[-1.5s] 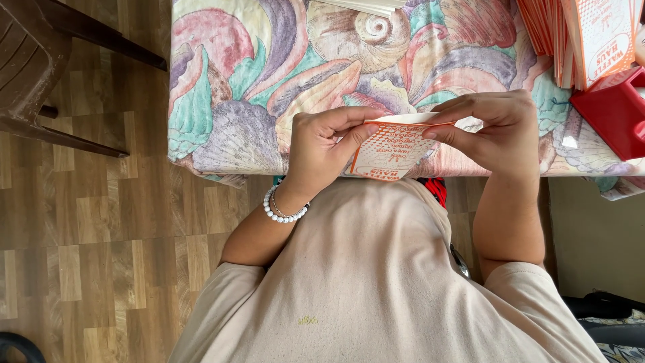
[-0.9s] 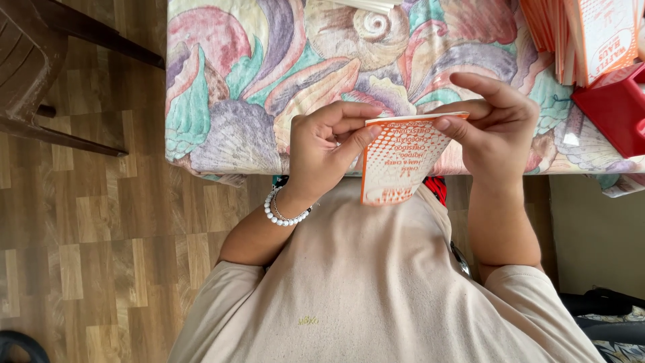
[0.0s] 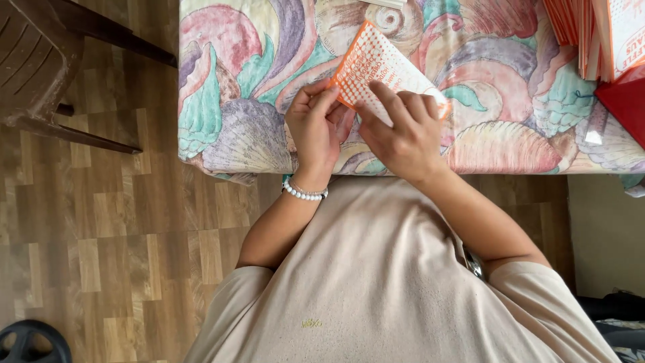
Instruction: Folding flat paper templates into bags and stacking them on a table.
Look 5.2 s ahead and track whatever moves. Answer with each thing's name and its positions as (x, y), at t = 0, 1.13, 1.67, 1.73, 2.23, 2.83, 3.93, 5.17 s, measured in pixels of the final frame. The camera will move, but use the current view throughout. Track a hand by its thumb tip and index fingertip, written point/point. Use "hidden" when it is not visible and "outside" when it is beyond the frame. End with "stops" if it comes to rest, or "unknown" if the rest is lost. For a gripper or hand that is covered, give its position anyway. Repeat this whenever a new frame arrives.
folded orange and white paper bag: (388, 79) (409, 105) (411, 107) (412, 106) (412, 106) (410, 109) (409, 105) (446, 75)
left hand: (335, 86)/(330, 82) (365, 131)/(375, 97) (368, 138)/(375, 98) (368, 138)/(375, 98) (366, 140)/(375, 96) (366, 140)/(371, 96) (369, 136)/(375, 97) (379, 130)/(384, 93)
right hand: (366, 110)/(361, 104) (393, 137)/(386, 132) (394, 137)/(391, 134) (394, 138)/(392, 136) (394, 129)/(392, 128) (397, 97)/(398, 81) (393, 123)/(391, 91) (477, 51)/(473, 51)

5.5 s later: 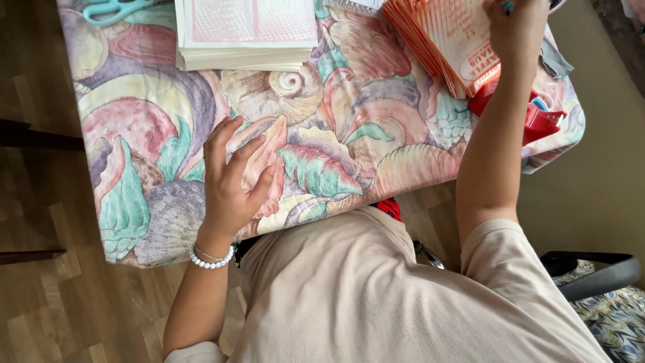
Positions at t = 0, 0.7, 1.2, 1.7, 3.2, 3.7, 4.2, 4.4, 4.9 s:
flat printed paper bag template: (247, 19) outside outside outside outside (281, 73) (323, 124) (324, 132) (325, 125)
left hand: (269, 162)/(263, 139) (163, 26)/outside (228, 48)/(232, 37) (230, 41)/(229, 42) (264, 31)/(244, 22) (247, 95)/(238, 86) (277, 137)/(270, 124) (268, 141)/(266, 131) (256, 134)/(267, 130)
right hand: outside (257, 40)/(250, 40) outside (256, 37)/(257, 35) outside (329, 160)/(332, 143) (332, 124)/(353, 98) (332, 132)/(352, 107) (333, 125)/(352, 106)

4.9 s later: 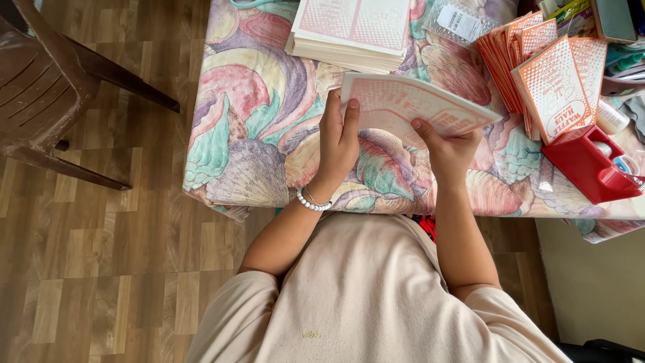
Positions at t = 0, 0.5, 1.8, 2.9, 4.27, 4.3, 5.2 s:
flat printed paper bag template: (411, 109) (412, 105) (400, 122) (392, 118) (392, 127) (392, 132) (389, 152)
left hand: (349, 102)/(358, 103) (354, 100)/(362, 100) (346, 104)/(346, 105) (331, 111)/(339, 108) (345, 128)/(347, 136) (346, 135)/(347, 143) (341, 109)/(348, 107)
right hand: (410, 121)/(434, 108) (410, 126)/(427, 115) (427, 118)/(441, 115) (419, 126)/(442, 109) (379, 90)/(381, 96) (381, 94)/(383, 100) (374, 103)/(373, 107)

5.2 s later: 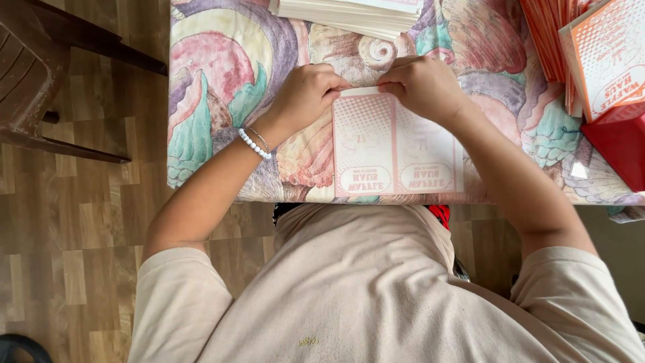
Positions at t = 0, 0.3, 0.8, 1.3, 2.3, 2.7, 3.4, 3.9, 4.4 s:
left hand: (340, 90)/(348, 87) (343, 95)/(351, 87) (351, 93)/(358, 94) (348, 98)/(355, 96) (344, 86)/(339, 97) (334, 97)/(331, 99) (358, 120)/(371, 86) (359, 125)/(372, 90) (364, 124)/(385, 85)
right hand: (379, 82)/(379, 86) (413, 89)/(405, 84) (418, 95)/(396, 90) (408, 103)/(381, 93) (406, 98)/(376, 89) (405, 100)/(376, 91) (405, 98)/(396, 86) (406, 98)/(398, 84) (402, 96)/(390, 88)

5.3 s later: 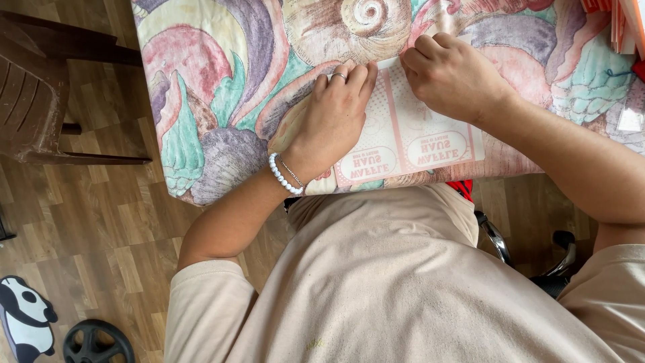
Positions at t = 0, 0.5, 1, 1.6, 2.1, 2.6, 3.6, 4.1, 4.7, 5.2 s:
flat printed paper bag template: (397, 119) (397, 118) (396, 118) (395, 118) (395, 116) (395, 116) (398, 115) (398, 114) (396, 118) (443, 67)
left hand: (359, 99)/(373, 63) (373, 90)/(377, 68) (367, 88)/(400, 56) (374, 78)/(400, 54) (375, 86)/(380, 82) (383, 73)/(408, 54) (403, 77)/(429, 44) (403, 79)/(432, 43) (417, 67)/(419, 30) (360, 67)/(353, 63)
right hand: (425, 58)/(426, 74) (449, 40)/(433, 48) (453, 54)/(444, 63) (435, 59)/(412, 53) (451, 46)/(445, 48) (455, 48)/(457, 63) (463, 41)/(465, 54) (451, 47)/(459, 42) (560, 44)/(549, 11) (480, 116)/outside

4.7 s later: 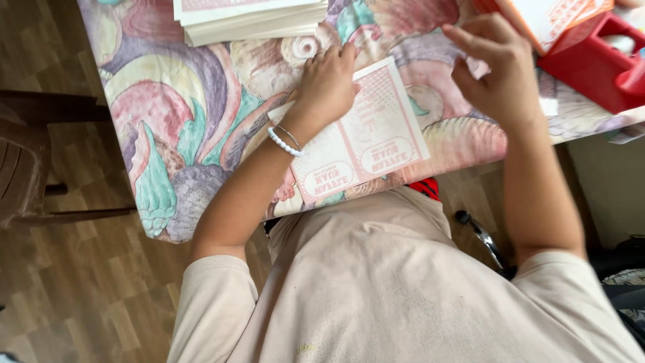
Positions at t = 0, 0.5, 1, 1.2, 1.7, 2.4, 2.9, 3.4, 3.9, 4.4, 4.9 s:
flat printed paper bag template: (349, 134) (353, 87) (345, 91) (350, 107) (358, 133) (363, 187) (341, 196) (346, 158) (345, 160) (350, 152) (349, 137)
left hand: (358, 88)/(352, 58) (280, 96)/(278, 94) (272, 135)/(280, 114) (281, 148)/(291, 130) (290, 167)/(303, 154) (278, 159)/(285, 158) (279, 158)/(284, 169) (280, 130)/(287, 123) (297, 167)/(304, 165) (290, 151)/(275, 130) (299, 143)/(285, 114)
right hand: (462, 53)/(444, 29) (397, 122)/(417, 22) (361, 101)/(385, 69) (359, 114)/(386, 72) (395, 141)/(402, 82) (413, 136)/(416, 137) (455, 150)/(441, 54) (323, 173)/(311, 173) (325, 124)/(314, 98) (284, 99)/(289, 96) (289, 97)/(283, 87)

